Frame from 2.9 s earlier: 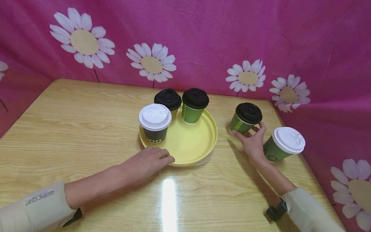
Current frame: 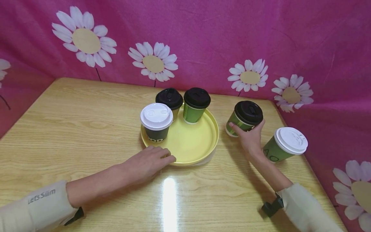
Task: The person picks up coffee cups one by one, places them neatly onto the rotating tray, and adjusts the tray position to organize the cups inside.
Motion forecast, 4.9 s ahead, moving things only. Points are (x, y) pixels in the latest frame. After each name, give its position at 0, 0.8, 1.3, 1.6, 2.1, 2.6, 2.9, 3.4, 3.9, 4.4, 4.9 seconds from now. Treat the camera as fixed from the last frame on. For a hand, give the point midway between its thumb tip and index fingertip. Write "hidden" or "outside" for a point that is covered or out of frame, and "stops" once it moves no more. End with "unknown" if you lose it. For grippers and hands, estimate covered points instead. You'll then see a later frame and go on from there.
green paper coffee cup with black lid: (245, 119) (245, 119) (241, 120) (238, 121) (232, 122) (223, 123) (217, 124) (208, 127) (203, 128) (198, 131) (194, 132)
right hand: (243, 117) (242, 119) (238, 120) (235, 120) (229, 122) (220, 124) (215, 125) (207, 128) (202, 130) (198, 131) (195, 132)

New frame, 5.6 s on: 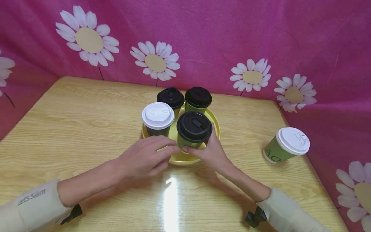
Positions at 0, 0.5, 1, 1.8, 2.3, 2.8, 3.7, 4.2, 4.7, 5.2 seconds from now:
green paper coffee cup with black lid: (193, 132) (191, 132) (188, 134) (183, 137) (182, 138) stops
left hand: (177, 151) (178, 146) (181, 142) (184, 143) stops
right hand: (193, 133) (191, 134) (188, 136) (184, 138) (181, 139) (180, 140) (180, 141) (185, 142) (196, 137) (205, 136)

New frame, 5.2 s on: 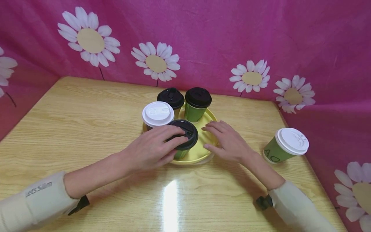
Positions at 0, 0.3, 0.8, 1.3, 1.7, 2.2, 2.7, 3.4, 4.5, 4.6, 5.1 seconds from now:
green paper coffee cup with black lid: (181, 139) (181, 139) (181, 139) (180, 139) (179, 139) (177, 138) (176, 138) (173, 137) (171, 135) (170, 135) (168, 134)
right hand: (205, 136) (205, 140) (206, 145) (206, 149) (206, 150) (204, 151) (203, 153) (200, 155) (197, 156) stops

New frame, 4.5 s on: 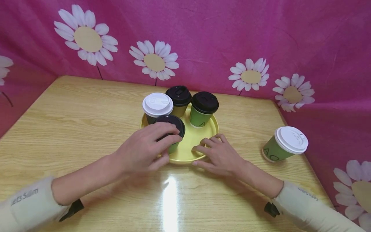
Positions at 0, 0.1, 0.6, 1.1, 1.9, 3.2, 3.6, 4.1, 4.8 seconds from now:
green paper coffee cup with black lid: (169, 135) (169, 135) (167, 133) (165, 132) (162, 130) (160, 128) stops
left hand: (177, 143) (179, 146) (186, 160) (187, 164) (186, 163) (181, 161) (179, 162) stops
right hand: (195, 156) (195, 156) (193, 156) (191, 157) (189, 156) (186, 157) (185, 157) (188, 157) (202, 145)

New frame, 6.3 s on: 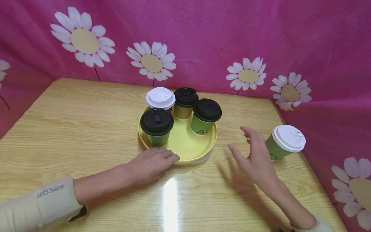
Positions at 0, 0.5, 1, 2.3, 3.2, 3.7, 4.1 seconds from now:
right hand: (236, 136) (250, 135) (263, 137) (296, 141) (293, 144) (288, 145) (285, 144)

